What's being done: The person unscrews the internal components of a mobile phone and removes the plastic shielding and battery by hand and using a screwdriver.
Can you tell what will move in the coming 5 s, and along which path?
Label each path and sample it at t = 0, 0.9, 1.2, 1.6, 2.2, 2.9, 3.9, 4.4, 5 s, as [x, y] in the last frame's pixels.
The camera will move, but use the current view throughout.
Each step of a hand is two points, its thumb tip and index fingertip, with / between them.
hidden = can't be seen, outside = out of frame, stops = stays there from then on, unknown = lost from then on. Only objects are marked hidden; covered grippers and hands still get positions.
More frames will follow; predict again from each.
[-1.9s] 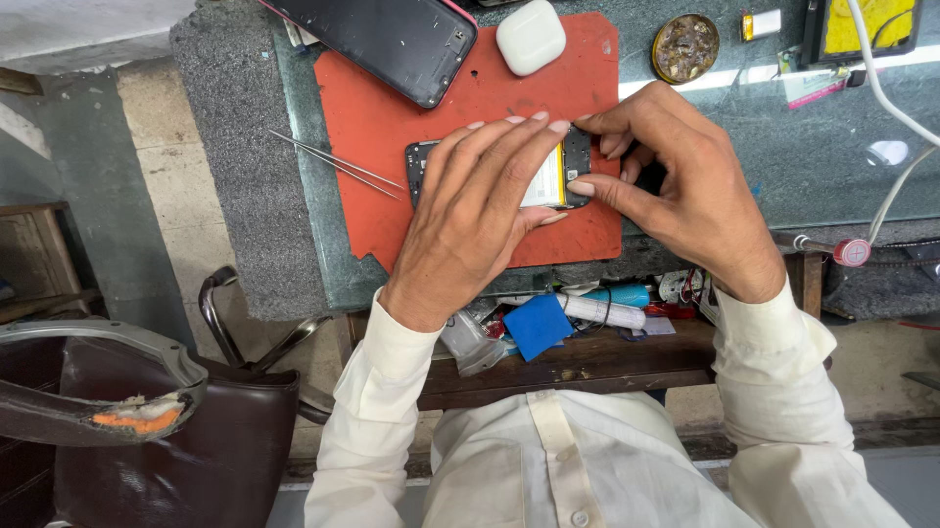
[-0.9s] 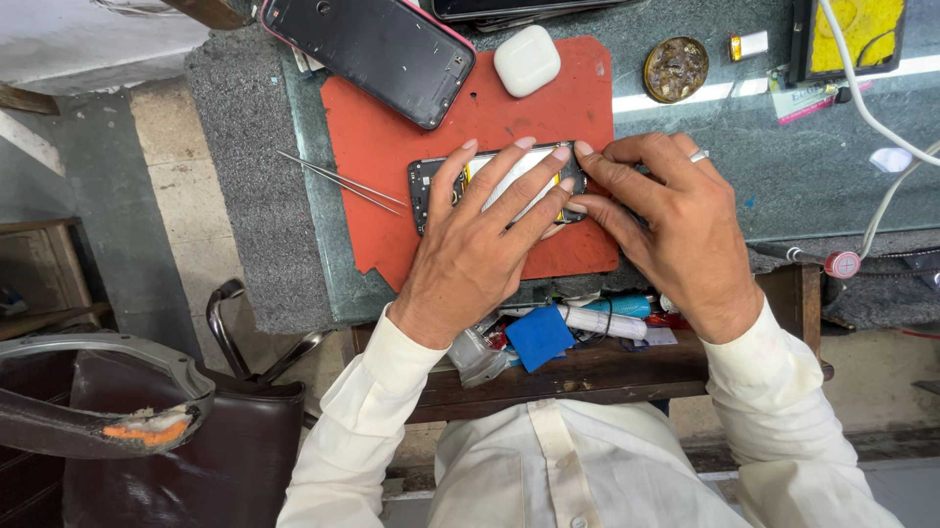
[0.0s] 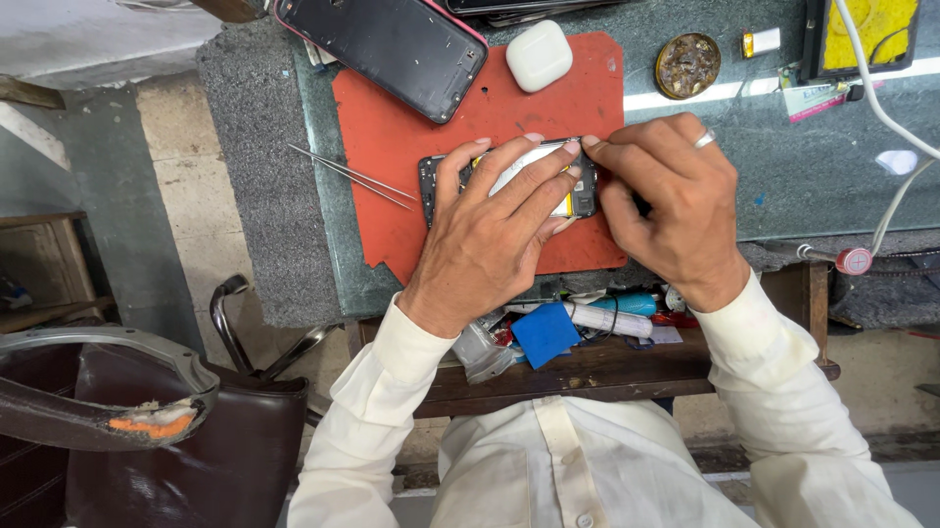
silver precision screwdriver with red cap: [822, 255] [822, 255] [822, 255] [822, 255] [822, 255] [686, 78] [610, 46] [695, 143] [668, 146]
left hand: [557, 222]/[573, 177] [563, 219]/[576, 176] [549, 221]/[585, 181] [541, 219]/[592, 177] [528, 215]/[584, 178] [533, 220]/[584, 183] [532, 217]/[580, 182] [535, 219]/[586, 181] [534, 218]/[588, 184]
right hand: [614, 172]/[596, 146] [590, 203]/[602, 122] [592, 211]/[619, 148] [620, 227]/[598, 198] [825, 266]/[921, 273] [660, 92]/[777, 8] [618, 63]/[693, 3] [655, 140]/[741, 116] [636, 146]/[705, 129]

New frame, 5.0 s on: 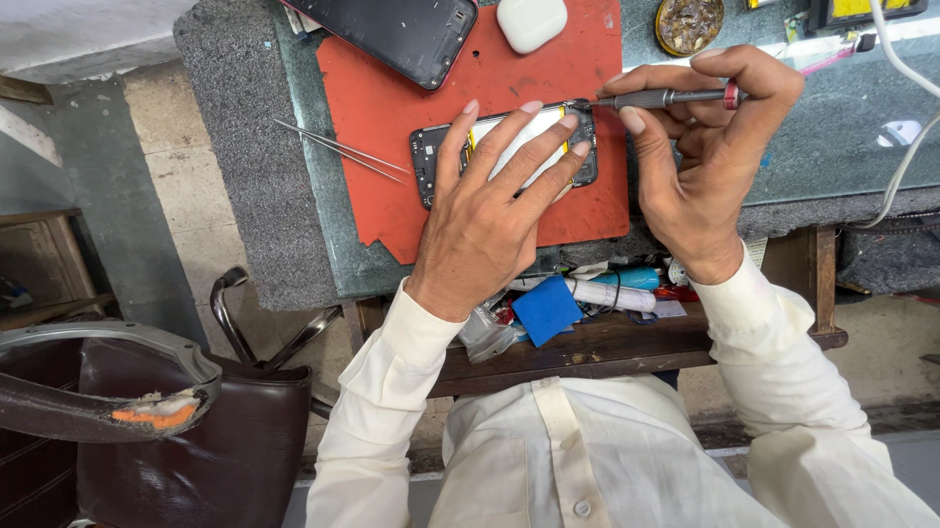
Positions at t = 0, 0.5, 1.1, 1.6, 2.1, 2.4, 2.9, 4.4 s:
silver precision screwdriver with red cap: [664, 98] [665, 100] [670, 98] [664, 100] [635, 103] [599, 70] [590, 72] hidden
right hand: [632, 106]/[701, 79] [632, 105]/[701, 74] [632, 103]/[708, 77] [629, 106]/[705, 76] [610, 104]/[665, 65] [593, 68]/[613, 18] [574, 76]/[583, 33] unknown

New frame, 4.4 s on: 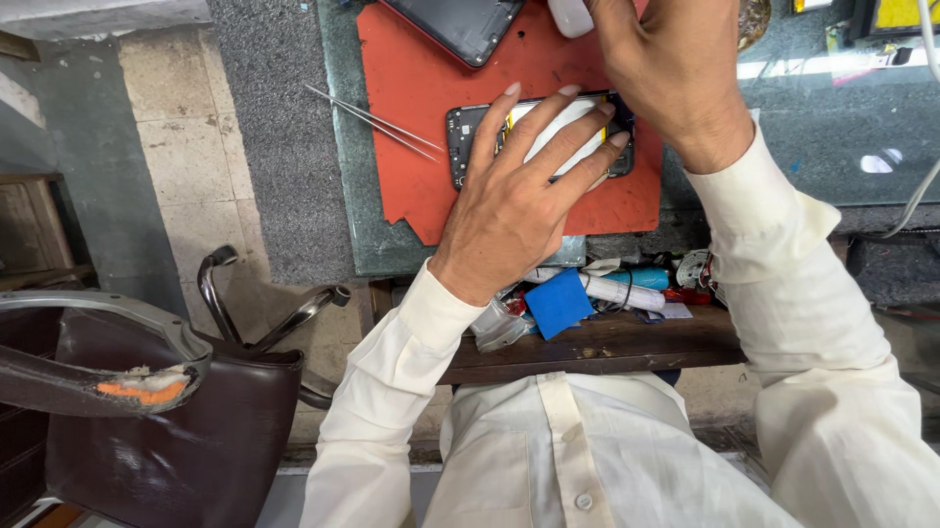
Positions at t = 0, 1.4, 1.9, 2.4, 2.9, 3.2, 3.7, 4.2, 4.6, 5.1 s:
left hand: [571, 171]/[621, 138] [590, 178]/[620, 136] [575, 172]/[636, 137] [566, 173]/[641, 134] [563, 178]/[637, 132] [572, 176]/[633, 125] [600, 174]/[634, 117] [601, 174]/[634, 113] stops

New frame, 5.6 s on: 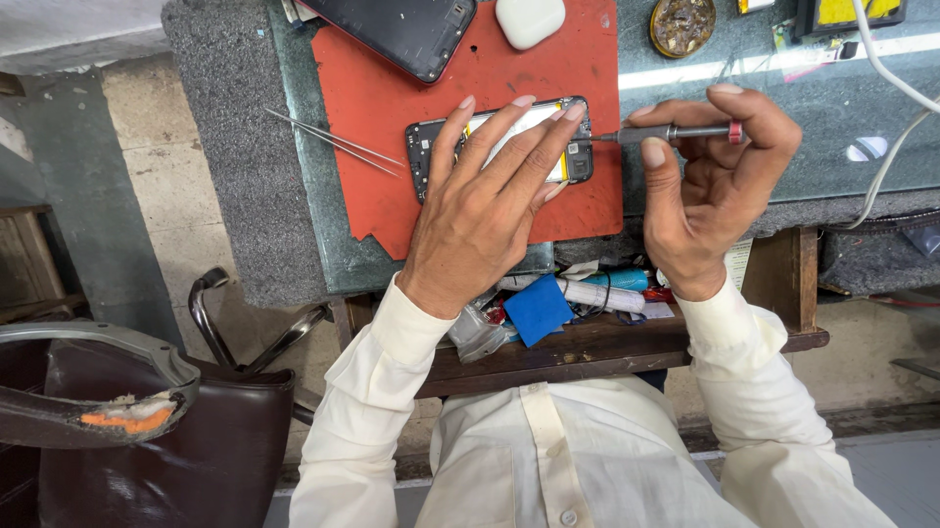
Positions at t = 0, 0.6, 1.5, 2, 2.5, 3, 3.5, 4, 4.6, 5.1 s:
silver precision screwdriver with red cap: [662, 133] [660, 134] [608, 112] [601, 115] [596, 122] [600, 120] hidden hidden [705, 142] [693, 159]
left hand: [556, 184]/[574, 113] [556, 184]/[573, 110] [557, 187]/[568, 113] [554, 185]/[566, 109] [555, 183]/[566, 109] [554, 185]/[565, 110] [555, 188]/[566, 113] [558, 191]/[566, 114] [564, 184]/[570, 121] [524, 172]/[583, 134]
right hand: [651, 135]/[715, 106] [649, 136]/[711, 106] [618, 118]/[600, 77] [577, 140]/[590, 84] [597, 126]/[589, 96] [588, 129]/[597, 78] outside/[605, 7] outside/[587, 22] [702, 143]/[781, 110] [678, 161]/[748, 138]

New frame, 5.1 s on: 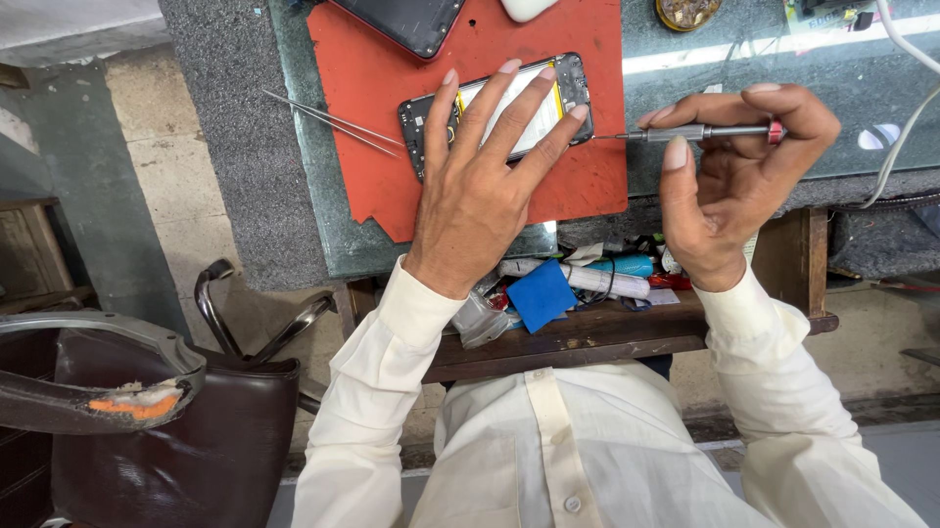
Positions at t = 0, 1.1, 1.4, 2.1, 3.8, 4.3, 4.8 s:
silver precision screwdriver with red cap: [690, 132] [678, 136] [642, 133] [634, 123] [670, 59] hidden hidden
left hand: [521, 152]/[581, 111] [517, 155]/[580, 109] [520, 155]/[580, 109] [521, 157]/[577, 107] [555, 156]/[553, 69] [555, 153]/[539, 91] [551, 153]/[532, 102]
right hand: [676, 136]/[746, 107] [662, 138]/[721, 111] [624, 131]/[660, 102] [612, 130]/[622, 90] [628, 88]/[685, 4] outside unknown

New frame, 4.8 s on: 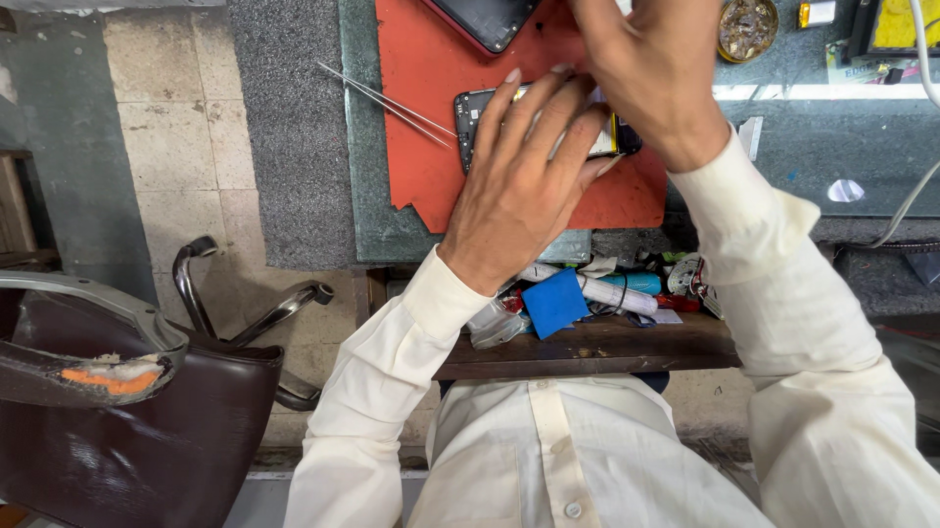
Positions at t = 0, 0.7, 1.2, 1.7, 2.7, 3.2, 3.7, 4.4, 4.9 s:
opened black phone with exposed white battery: [548, 123] [570, 120] [578, 113] [578, 113] [562, 112] stops
silver precision screwdriver with red cap: hidden [678, 85] [697, 91] [692, 101] [743, 85] [730, 79] [729, 89] [719, 88] [713, 99]
left hand: [602, 159]/[595, 107] [586, 133]/[586, 95] [584, 129]/[583, 115] [586, 130]/[584, 118] [599, 155]/[605, 110] stops

